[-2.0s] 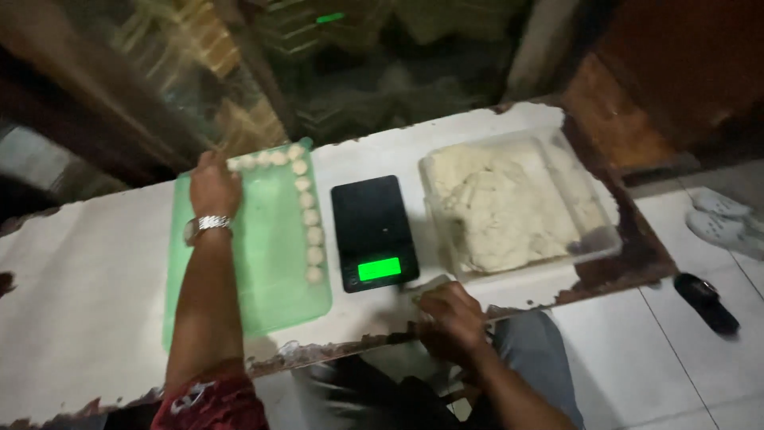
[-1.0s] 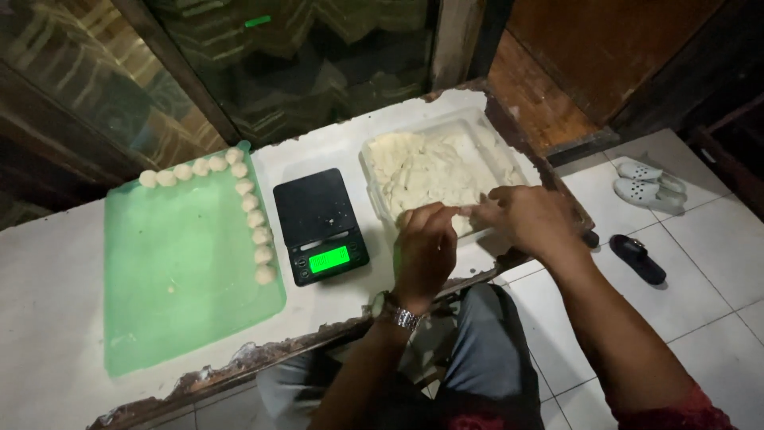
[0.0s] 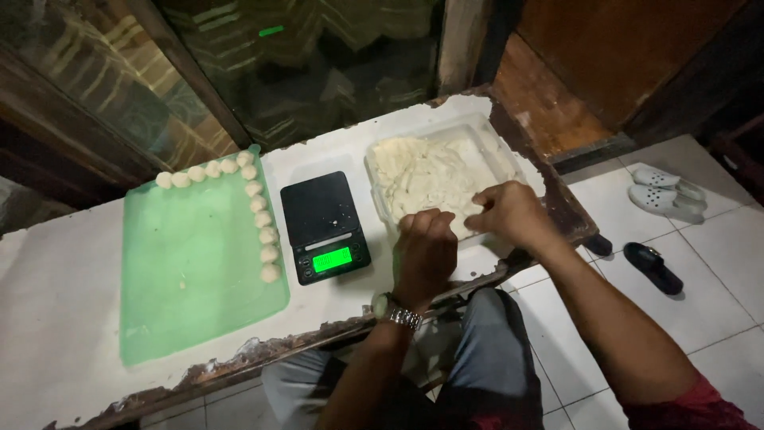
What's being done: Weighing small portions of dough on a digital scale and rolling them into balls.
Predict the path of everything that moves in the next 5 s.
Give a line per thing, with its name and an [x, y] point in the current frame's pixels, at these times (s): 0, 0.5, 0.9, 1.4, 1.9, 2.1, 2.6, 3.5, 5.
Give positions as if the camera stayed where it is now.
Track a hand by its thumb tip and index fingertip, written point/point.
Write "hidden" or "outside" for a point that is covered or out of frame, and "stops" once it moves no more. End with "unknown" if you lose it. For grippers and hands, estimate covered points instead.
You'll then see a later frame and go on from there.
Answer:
small dough portion: hidden [482, 203] [483, 206] [475, 194] [475, 186] [499, 189] [493, 195] [495, 194] hidden
left hand: [444, 223]/[452, 221] [447, 219]/[449, 216] [467, 220]/[456, 194] [477, 224]/[474, 202] [476, 221]/[471, 202] [481, 225]/[467, 196] [485, 212]/[476, 199] [491, 206]/[483, 200] [526, 222]/[508, 187]
right hand: [466, 225]/[477, 204] [482, 216]/[482, 198] [485, 214]/[486, 204] [477, 225]/[479, 190] [484, 194]/[485, 186] [496, 203]/[496, 184] [498, 217]/[490, 183] [488, 211]/[494, 198] [507, 184]/[499, 191]

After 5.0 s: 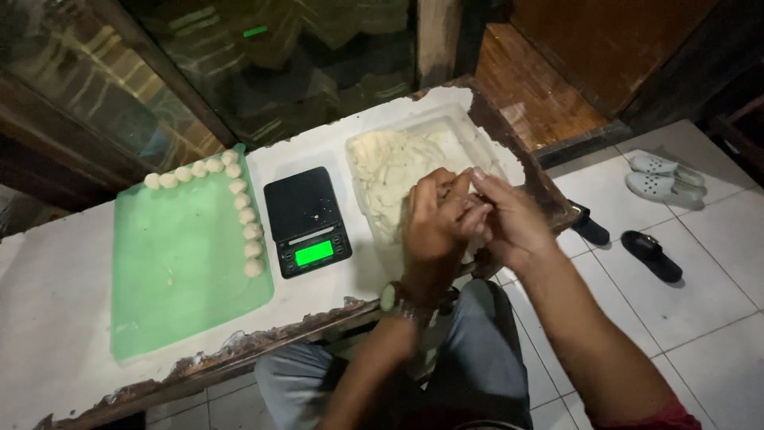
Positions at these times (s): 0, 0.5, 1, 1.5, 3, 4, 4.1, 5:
small dough portion: hidden [441, 192] [431, 198] [427, 200] [422, 217] [433, 239] [429, 238] [404, 269]
left hand: [490, 208]/[469, 174] [439, 199]/[436, 183] [432, 209]/[422, 191] [426, 205]/[418, 191] [419, 226]/[404, 210] [425, 248]/[420, 238] [419, 247]/[416, 236] [419, 271]/[407, 240]
right hand: [472, 172]/[467, 179] [449, 194]/[450, 192] [478, 185]/[455, 204] [447, 224]/[449, 192] [427, 236]/[430, 216] [442, 254]/[435, 231] [442, 271]/[435, 227] [420, 280]/[404, 271]

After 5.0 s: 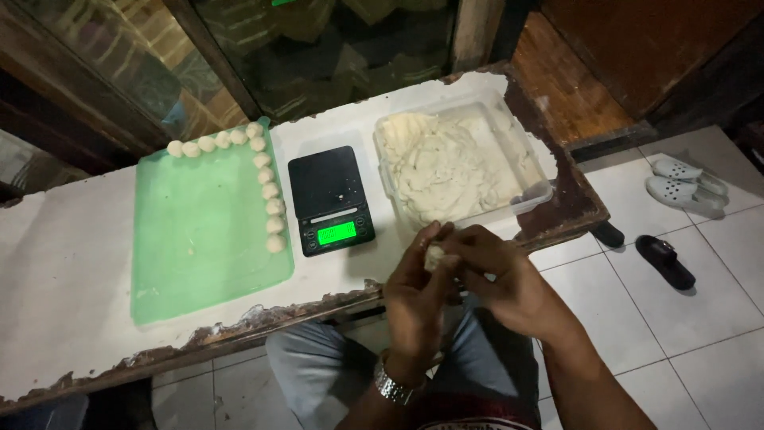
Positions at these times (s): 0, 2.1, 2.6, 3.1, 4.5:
small dough portion: [434, 256] hidden hidden hidden [341, 203]
left hand: [450, 259]/[438, 226] [433, 296]/[435, 280] [392, 323]/[385, 265] [454, 308]/[461, 283] [408, 357]/[405, 344]
right hand: [453, 268]/[435, 258] [409, 280]/[413, 224] [430, 305]/[403, 283] [420, 279]/[428, 224] [348, 216]/[343, 195]

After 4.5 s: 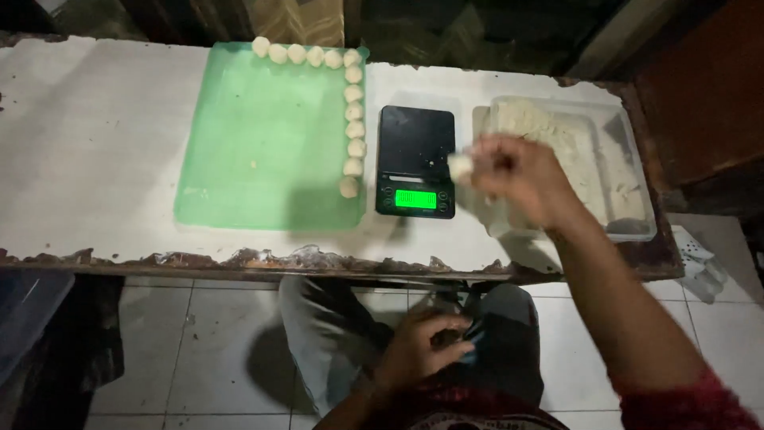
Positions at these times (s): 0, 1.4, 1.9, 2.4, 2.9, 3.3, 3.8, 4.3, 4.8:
small dough portion: [461, 167] [429, 142] stops
left hand: [467, 345]/[465, 331] [420, 319]/[403, 323] [394, 303]/[396, 299] [400, 298]/[393, 308] [405, 326]/[407, 320] [440, 292]/[449, 282] [436, 145]/[420, 126] [441, 147]/[414, 146] [440, 138]/[419, 147]
right hand: [469, 183]/[466, 159] [470, 106]/[472, 97] [601, 186]/[603, 183] [593, 188]/[609, 191] [581, 189]/[594, 186] [550, 168]/[548, 150] [447, 142]/[436, 129] [440, 141]/[434, 133] [426, 140]/[435, 135]

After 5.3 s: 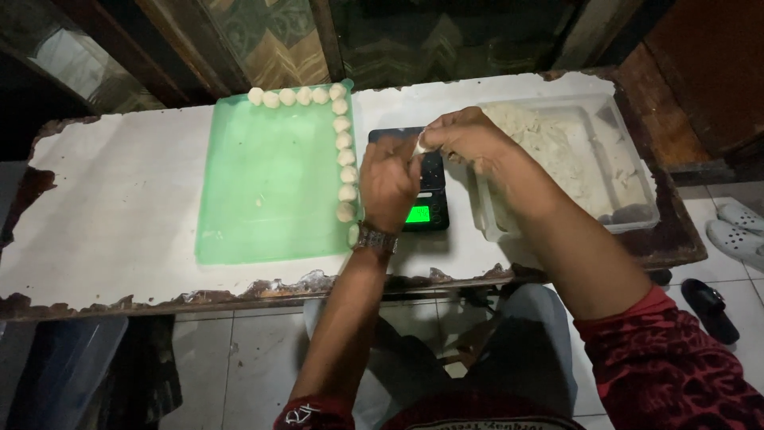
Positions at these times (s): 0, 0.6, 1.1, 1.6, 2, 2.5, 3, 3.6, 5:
small dough portion: [418, 148] [406, 153] [413, 156] [409, 159] [405, 161] stops
tiny dough scrap: hidden [438, 123] [521, 115] [586, 145] [601, 170] [606, 176] [582, 174] hidden hidden
left hand: [419, 156]/[415, 148] [416, 160]/[400, 150] [419, 161]/[417, 150] [414, 165]/[430, 150] [424, 160]/[415, 137] [478, 346]/[471, 351] [420, 324]/[420, 321] [419, 321]/[418, 317] [410, 326]/[416, 317]
right hand: [421, 143]/[426, 143] [440, 121]/[442, 119] [525, 112]/[526, 111] [590, 145]/[601, 151] [607, 172]/[616, 165] [605, 176]/[624, 171] [580, 177]/[584, 170] [561, 179]/[558, 169] [584, 172]/[593, 159]

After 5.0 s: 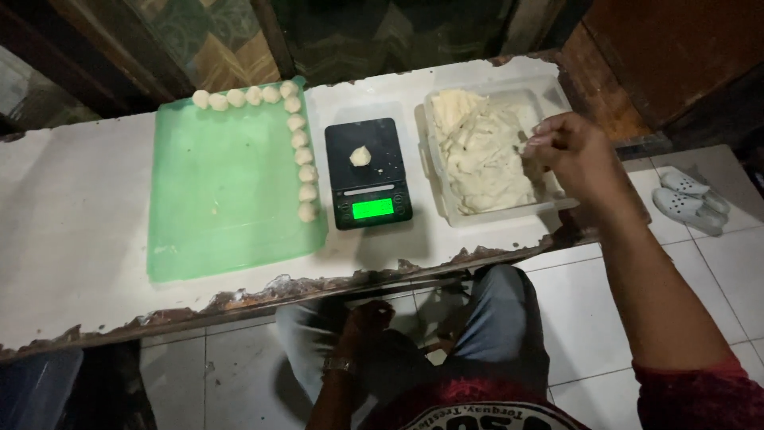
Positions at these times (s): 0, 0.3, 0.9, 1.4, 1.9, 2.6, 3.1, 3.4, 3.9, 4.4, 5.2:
small dough portion: [361, 156] [361, 156] [361, 156] [361, 156] [361, 156] [361, 141] [407, 244] [439, 318] [442, 322] [446, 310] [452, 290]
left hand: [385, 321]/[391, 311] [382, 325]/[387, 321] [383, 326]/[385, 318] [383, 321]/[389, 316] [383, 320]/[388, 321] [378, 324]/[385, 314] [401, 319]/[400, 285] [445, 327]/[445, 308] [443, 326]/[445, 301] [439, 312]/[434, 289] [454, 306]/[442, 279]
right hand: [529, 151]/[537, 138] [512, 151]/[524, 147] [536, 149]/[554, 149] [531, 137]/[529, 127] [367, 171]/[371, 141] [365, 141]/[367, 129] [418, 303]/[405, 295] [441, 321]/[423, 313] [452, 323]/[439, 314] [446, 335]/[439, 299] [468, 308]/[462, 285]

